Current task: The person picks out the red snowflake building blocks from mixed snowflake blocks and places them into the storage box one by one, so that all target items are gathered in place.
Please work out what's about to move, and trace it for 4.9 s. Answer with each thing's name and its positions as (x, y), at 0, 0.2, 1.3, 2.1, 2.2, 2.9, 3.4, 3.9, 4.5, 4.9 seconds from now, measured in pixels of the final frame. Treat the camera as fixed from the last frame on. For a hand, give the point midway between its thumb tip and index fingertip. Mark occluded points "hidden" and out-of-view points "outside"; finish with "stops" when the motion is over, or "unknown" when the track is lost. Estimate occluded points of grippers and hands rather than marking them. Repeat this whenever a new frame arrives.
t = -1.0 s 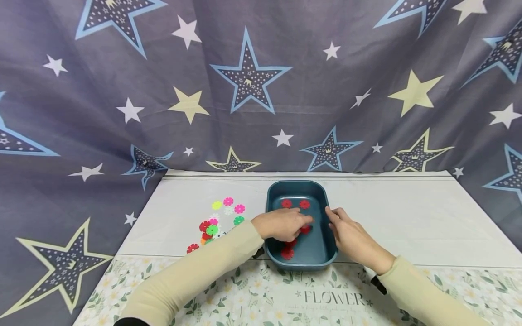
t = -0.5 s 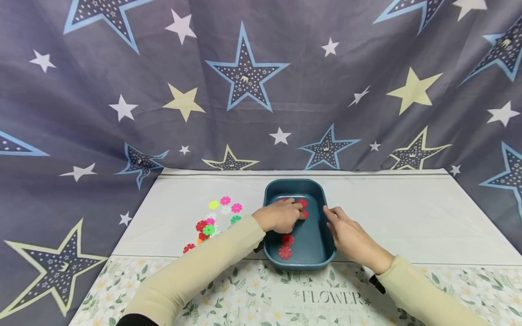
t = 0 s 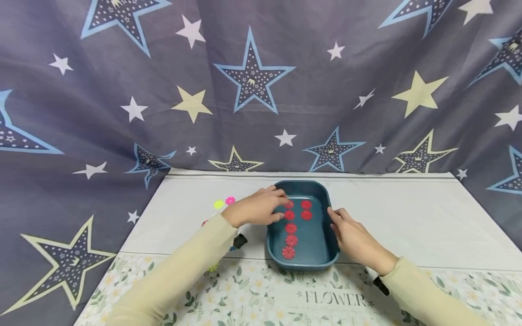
red snowflake block: hidden hidden (205, 225) (244, 214) (253, 215) (308, 233) (308, 228) stops
left hand: (283, 212) (263, 212) (201, 228) (240, 217) (250, 218) (301, 237) (301, 229) (255, 212) (202, 238) (210, 235)

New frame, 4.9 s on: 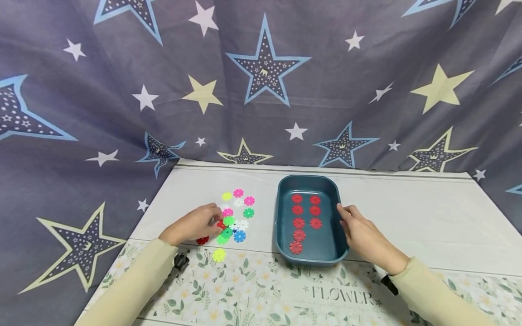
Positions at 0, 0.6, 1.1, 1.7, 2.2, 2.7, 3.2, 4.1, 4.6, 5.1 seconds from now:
red snowflake block: (221, 225) (217, 229) (237, 218) (274, 222) (314, 242) (318, 237) stops
red snowflake block: (202, 240) (202, 240) (202, 240) (202, 240) (202, 240) (202, 240) (202, 239) (202, 237) (203, 238) (234, 222)
left hand: (218, 227) (216, 231) (234, 224) (272, 226) (309, 244) (307, 237) (266, 213) (198, 238) (202, 240) (231, 224)

